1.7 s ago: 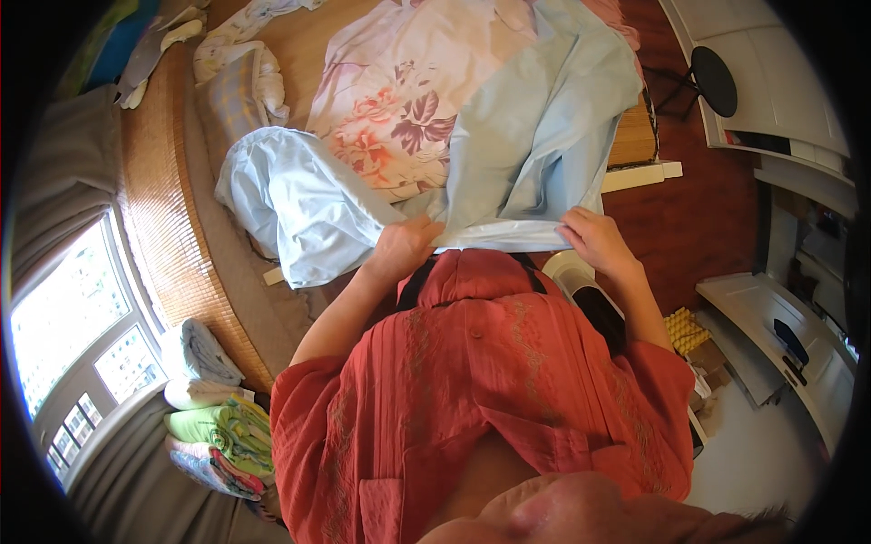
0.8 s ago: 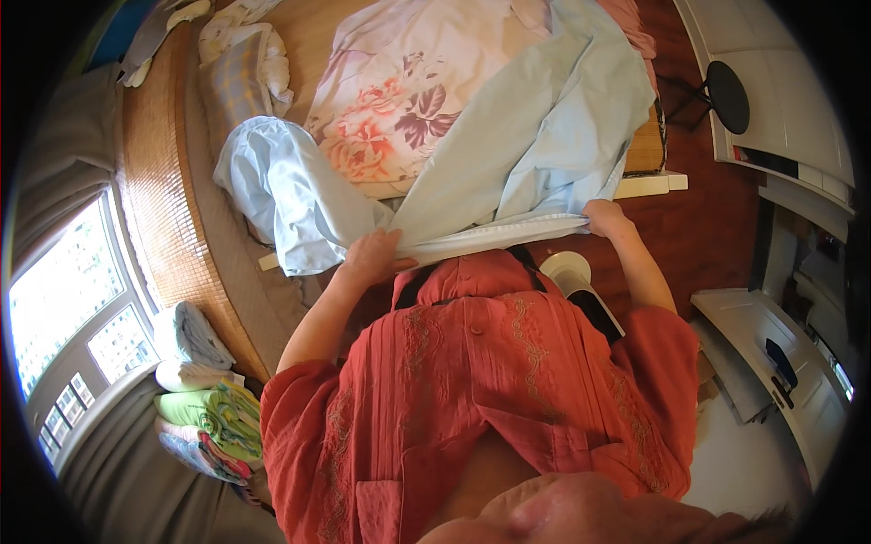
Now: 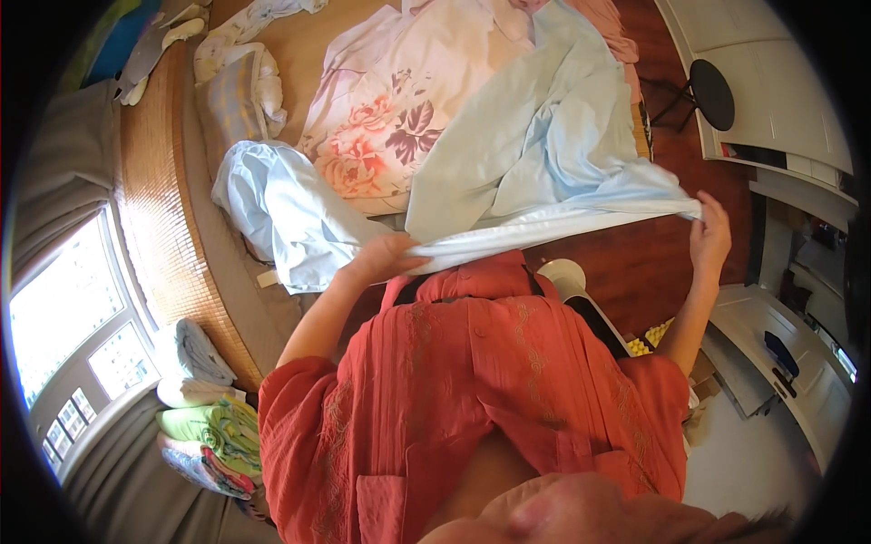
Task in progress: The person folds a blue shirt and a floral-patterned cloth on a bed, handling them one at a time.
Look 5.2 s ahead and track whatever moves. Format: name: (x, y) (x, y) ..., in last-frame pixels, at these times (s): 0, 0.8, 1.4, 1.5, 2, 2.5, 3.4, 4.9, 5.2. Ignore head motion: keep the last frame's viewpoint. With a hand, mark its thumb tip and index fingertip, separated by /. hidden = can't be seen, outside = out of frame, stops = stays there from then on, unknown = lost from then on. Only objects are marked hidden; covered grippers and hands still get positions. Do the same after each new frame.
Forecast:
light blue satin cloth: (476, 190) (455, 189) (449, 199) (447, 200) (454, 193) (461, 125) (550, 204) (314, 170) (309, 173)
left hand: (420, 261)/(417, 246) (407, 278)/(399, 277) (408, 285)/(403, 280) (409, 283)/(402, 280) (393, 212)/(404, 196) (105, 155)/(93, 122) (525, 234)/(525, 213) (255, 243)/(273, 224) (256, 252)/(276, 233)
right hand: (700, 215)/(698, 202) (555, 79)/(552, 78) (515, 92)/(504, 88) (534, 92)/(524, 86) (765, 163)/(766, 140) (820, 183)/(822, 165) (798, 199)/(798, 188) (409, 154)/(395, 157) (391, 207)/(386, 182)

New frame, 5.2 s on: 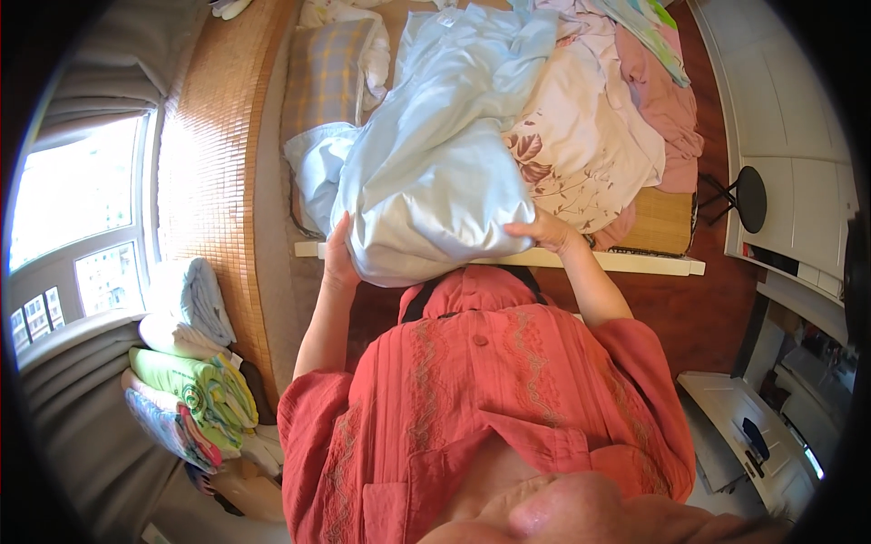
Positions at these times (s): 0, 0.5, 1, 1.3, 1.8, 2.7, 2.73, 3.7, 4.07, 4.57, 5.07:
light blue satin cloth: (435, 156) (488, 108) (592, 164) (508, 189) (479, 177) (479, 92) (485, 68) (531, 157) (524, 158) (518, 139) outside
left hand: (345, 212)/(369, 202) outside unknown

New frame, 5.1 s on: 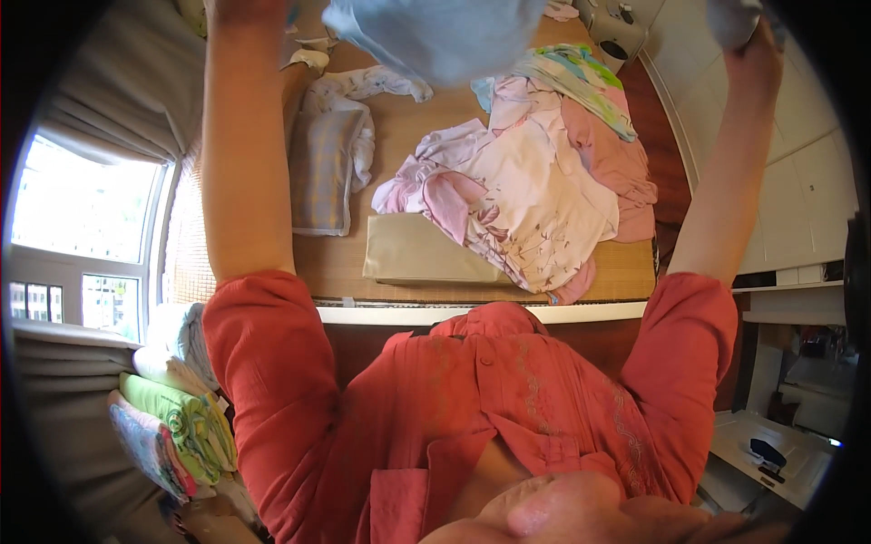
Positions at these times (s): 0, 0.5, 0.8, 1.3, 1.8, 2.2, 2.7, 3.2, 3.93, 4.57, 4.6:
light blue satin cloth: (442, 30) (460, 200) (474, 220) (481, 191) (469, 169) (466, 260) (461, 267) (459, 283) (468, 395) (479, 241) (476, 235)

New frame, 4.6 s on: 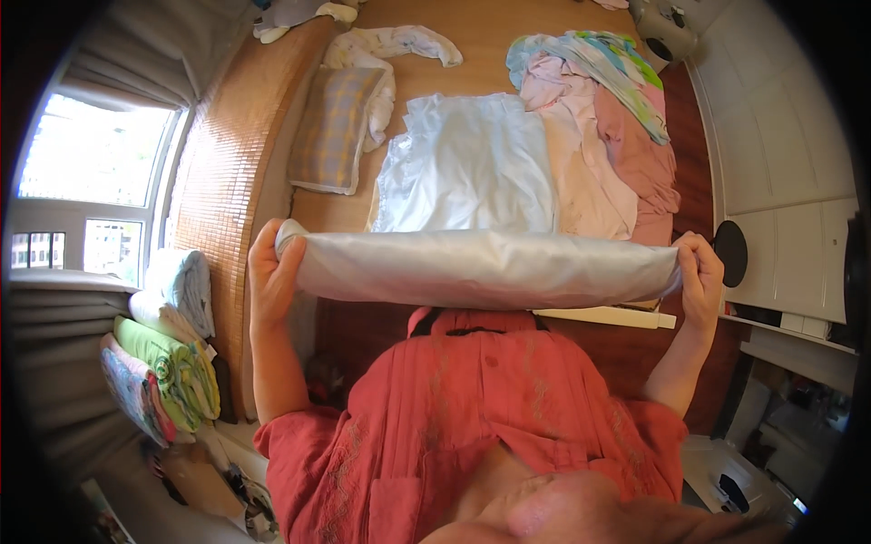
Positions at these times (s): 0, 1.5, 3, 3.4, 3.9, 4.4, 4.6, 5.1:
light blue satin cloth: (470, 224) (477, 166) (481, 168) (479, 135) (466, 72) (476, 142) (473, 165) (471, 190)
left hand: (299, 235)/(299, 237) (408, 193)/(404, 196) (405, 210)/(410, 192) (372, 147)/(375, 146) (248, 16)/outside (286, 31)/(313, 14) (367, 53)/(375, 49) (354, 151)/(364, 146)
right hand: (682, 249)/(679, 256) (556, 220)/(561, 226) (556, 213)/(563, 208) (573, 156)/(586, 149) (722, 41)/(710, 43) (723, 82)/(710, 73) (632, 94)/(628, 95) (611, 183)/(606, 182)

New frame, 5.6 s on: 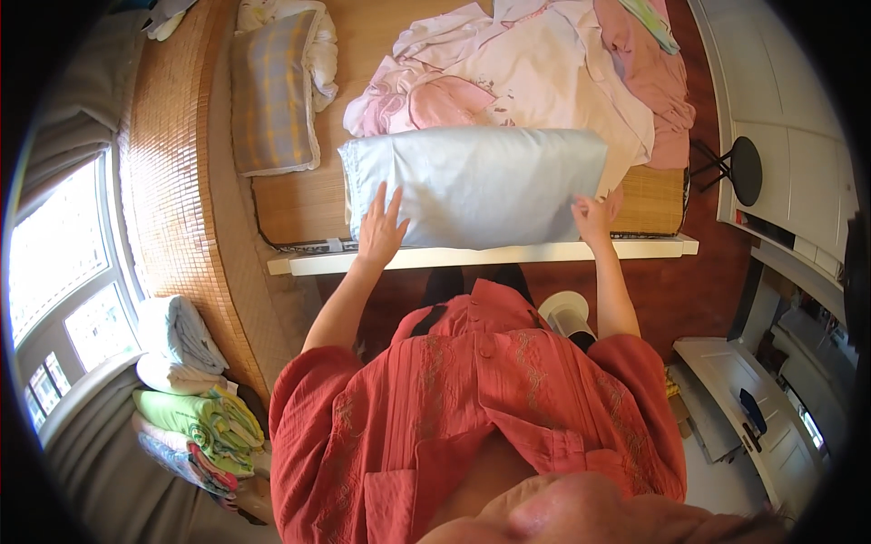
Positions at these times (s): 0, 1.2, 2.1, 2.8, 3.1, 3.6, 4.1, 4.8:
light blue satin cloth: (476, 186) (473, 207) (469, 170) (469, 170) (473, 171) (476, 170) (452, 170) (475, 170)
left hand: (404, 221)/(397, 190) (378, 191)/(383, 178) (383, 273)/(385, 247) (518, 216)/(507, 181) (517, 211)/(503, 180) (526, 186)/(518, 175) (436, 180)/(462, 178) (534, 190)/(516, 171)
right hand: (571, 209)/(574, 197) (601, 203)/(598, 196) (573, 249)/(572, 224) (561, 183)/(564, 177) (562, 187)/(560, 176) (547, 186)/(550, 167) (464, 228)/(469, 183) (568, 192)/(570, 186)

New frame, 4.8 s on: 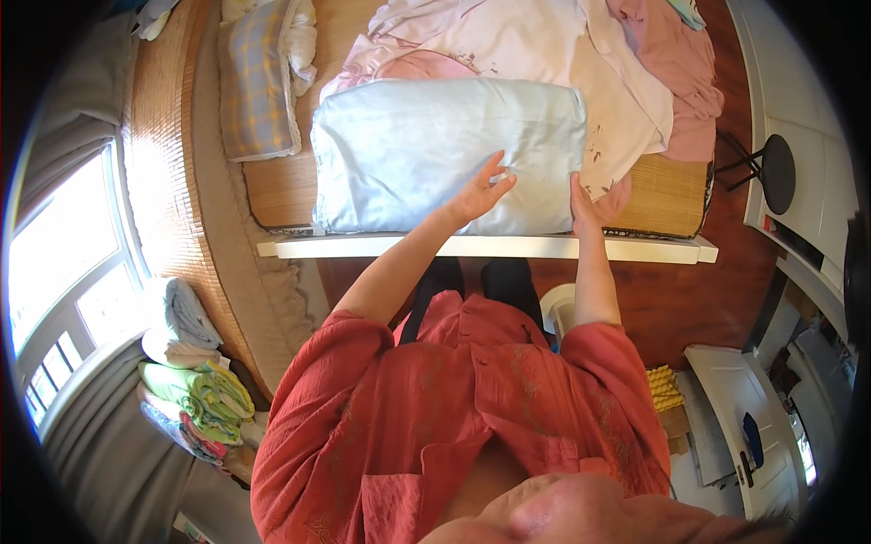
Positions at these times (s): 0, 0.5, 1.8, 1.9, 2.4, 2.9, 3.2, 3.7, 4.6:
light blue satin cloth: (449, 155) (446, 156) (393, 160) (399, 158) (358, 179) (370, 166) (355, 179) (370, 183) (296, 231)
left hand: (513, 179)/(499, 156) (500, 161)/(492, 152) (441, 154)/(443, 130) (426, 153)/(425, 134) (420, 253)/(403, 187) (351, 231)/(366, 217) (385, 214)/(366, 213) (381, 222)/(365, 213) (277, 270)/(320, 214)
right hand: (562, 181)/(569, 173) (525, 180)/(527, 162) (481, 180)/(490, 165) (473, 186)/(484, 171) (440, 202)/(457, 177) (360, 219)/(349, 201) (366, 148)/(353, 105) (361, 162)/(365, 135) (292, 259)/(309, 201)

